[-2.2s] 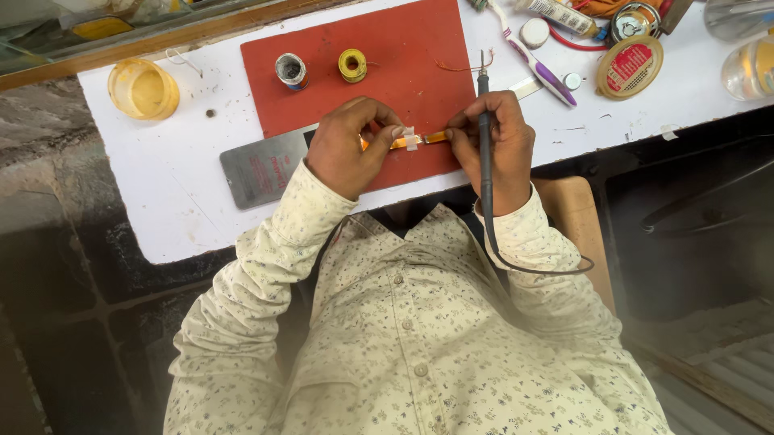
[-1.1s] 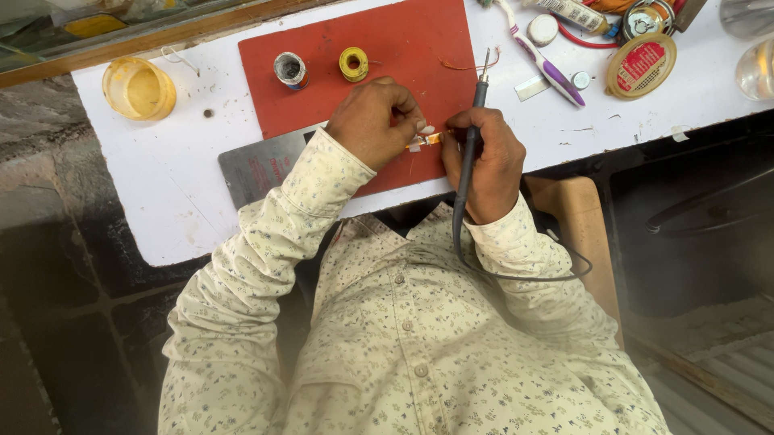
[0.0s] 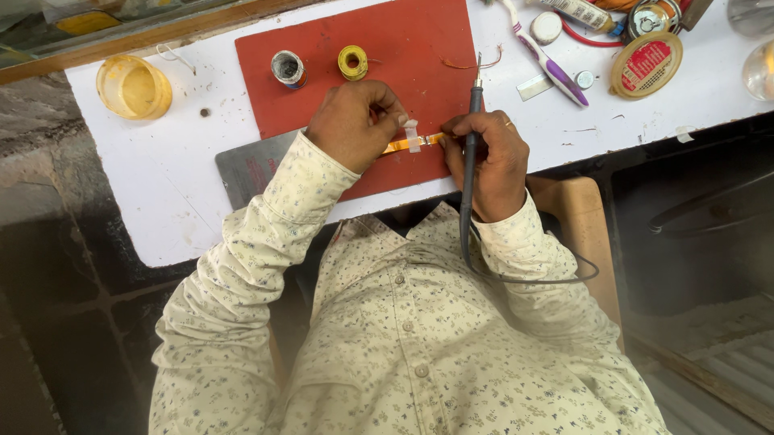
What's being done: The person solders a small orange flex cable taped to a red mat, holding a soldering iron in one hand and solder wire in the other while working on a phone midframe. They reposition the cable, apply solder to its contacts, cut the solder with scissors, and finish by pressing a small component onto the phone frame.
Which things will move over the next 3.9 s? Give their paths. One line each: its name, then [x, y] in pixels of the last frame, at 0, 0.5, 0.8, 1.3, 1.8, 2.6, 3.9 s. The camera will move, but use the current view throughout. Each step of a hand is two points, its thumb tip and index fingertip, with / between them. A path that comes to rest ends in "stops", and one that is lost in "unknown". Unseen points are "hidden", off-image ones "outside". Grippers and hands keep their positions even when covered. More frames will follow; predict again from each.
phone screen with orange flex cable: [259, 169] [289, 164] [290, 164] [288, 164] [286, 164] [286, 164] [264, 167]
pointed piece of translucent tape: hidden hidden hidden [420, 172] [403, 166] [408, 175] [394, 148]
left hand: [402, 115]/[397, 117] [414, 205]/[416, 195] [412, 193]/[416, 182] [409, 178]/[411, 174] [392, 167]/[391, 166] [397, 177]/[394, 177] [381, 152]/[377, 150]

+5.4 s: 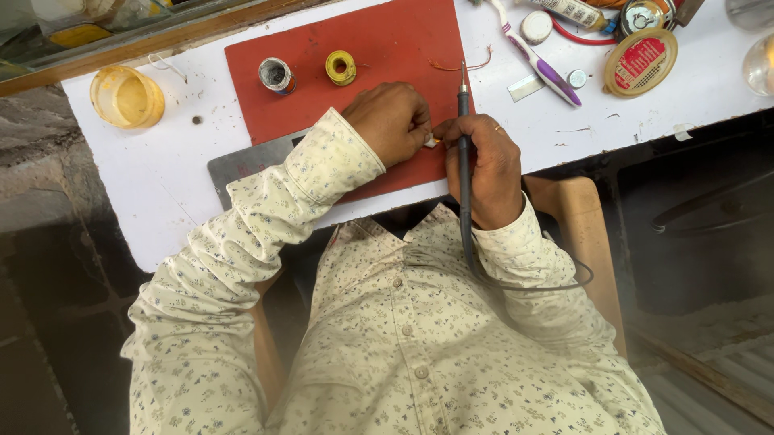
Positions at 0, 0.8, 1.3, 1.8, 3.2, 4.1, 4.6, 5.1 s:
left hand: [430, 133]/[418, 134] [426, 139]/[422, 135] [422, 142]/[421, 139] [422, 141]/[421, 138] [420, 132]/[419, 120] [426, 135]/[417, 112] [430, 126]/[420, 111] [435, 131]/[428, 106]
right hand: [460, 143]/[454, 134] [458, 141]/[454, 134] [455, 141]/[453, 134] [442, 138]/[452, 133] [436, 145]/[442, 133] [437, 146]/[450, 143] [451, 150]/[459, 148] [452, 143]/[467, 146]

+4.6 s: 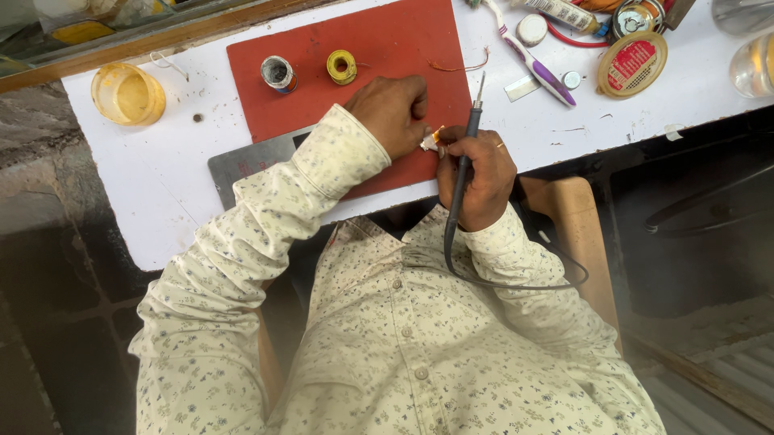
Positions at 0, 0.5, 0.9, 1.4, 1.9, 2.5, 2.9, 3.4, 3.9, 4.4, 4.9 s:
black soldering iron: [464, 163] [469, 167] [505, 158] [510, 153] [501, 145] [487, 147] [483, 146] [481, 149] stops
phone screen with orange flex cable: [250, 163] [257, 166] [258, 167] [276, 166] [273, 169] [280, 167] stops
pointed piece of translucent tape: [429, 143] [437, 140] [434, 137] [444, 156] [427, 141] stops
left hand: [428, 126]/[418, 111] [433, 131]/[426, 107] [431, 128]/[425, 101] [437, 157]/[438, 116] [407, 150]/[404, 129] [411, 184]/[401, 141] [411, 182]/[405, 150] [413, 181]/[401, 145] [421, 185]/[413, 139] [416, 181]/[399, 129] [424, 189]/[420, 142]
right hand: [449, 149]/[457, 147] [450, 142]/[466, 145] [469, 136]/[499, 130] [458, 143]/[496, 116] [456, 132]/[484, 109] [449, 134]/[471, 115] [449, 134]/[467, 116] stops

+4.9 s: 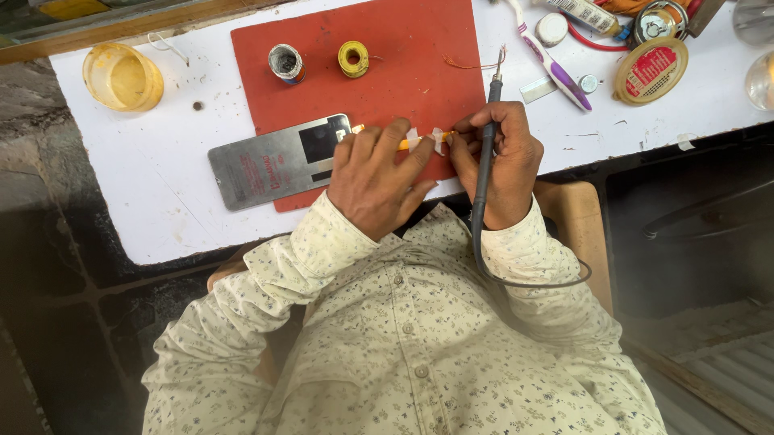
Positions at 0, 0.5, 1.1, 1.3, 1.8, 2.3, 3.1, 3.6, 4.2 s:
black soldering iron: [486, 150] [484, 150] [483, 151] [481, 150] [481, 151] [499, 150] [476, 188] [476, 170] [465, 175]
right hand: [454, 133]/[477, 120] [456, 132]/[476, 120] [455, 132]/[473, 121] [455, 133]/[475, 121] [453, 133]/[472, 121] [470, 128]/[489, 116] [450, 180]/[465, 183] [458, 163]/[459, 154] [456, 171]/[454, 165]

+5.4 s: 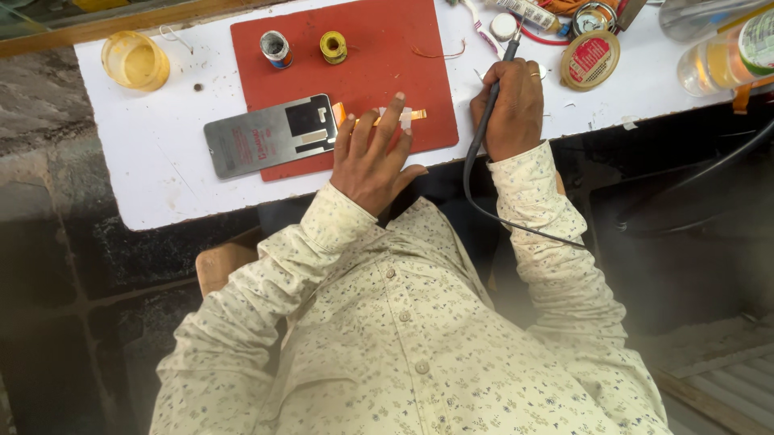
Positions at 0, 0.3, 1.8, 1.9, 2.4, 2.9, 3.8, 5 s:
black soldering iron: [492, 99] [500, 108] [477, 183] [470, 183] [477, 166] stops
left hand: [427, 170]/[407, 130] [427, 175]/[400, 150] [389, 142]/[387, 135] [391, 144]/[387, 135] [393, 146]/[389, 126] [390, 154]/[389, 134] [383, 160]/[390, 140] [385, 152]/[394, 138]
right hand: [487, 74]/[489, 58] [490, 65]/[499, 48] [456, 161]/[460, 144] [449, 161]/[454, 147] [455, 145]/[461, 130] stops

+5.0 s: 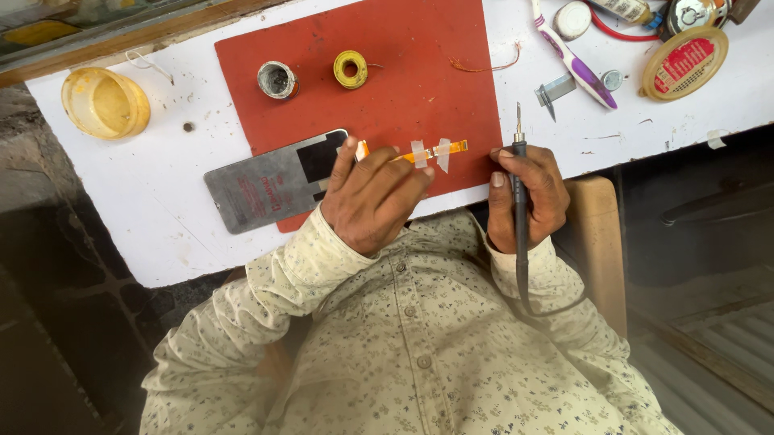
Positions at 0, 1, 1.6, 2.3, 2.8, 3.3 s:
black soldering iron: [520, 199] [517, 226] [522, 225] [456, 201] stops
phone screen with orange flex cable: [279, 180] [279, 180] [294, 174] [288, 183] [284, 179] [317, 166]
left hand: [413, 179]/[425, 170] [423, 179]/[414, 155] [314, 223]/[271, 150] [262, 241]/[239, 169] [253, 237]/[241, 167] [311, 205]/[306, 169]
right hand: [496, 169]/[505, 156] [485, 199]/[499, 182] [493, 195]/[508, 179] [422, 157]/[421, 151] [432, 162]/[426, 157] [434, 160]/[427, 155]

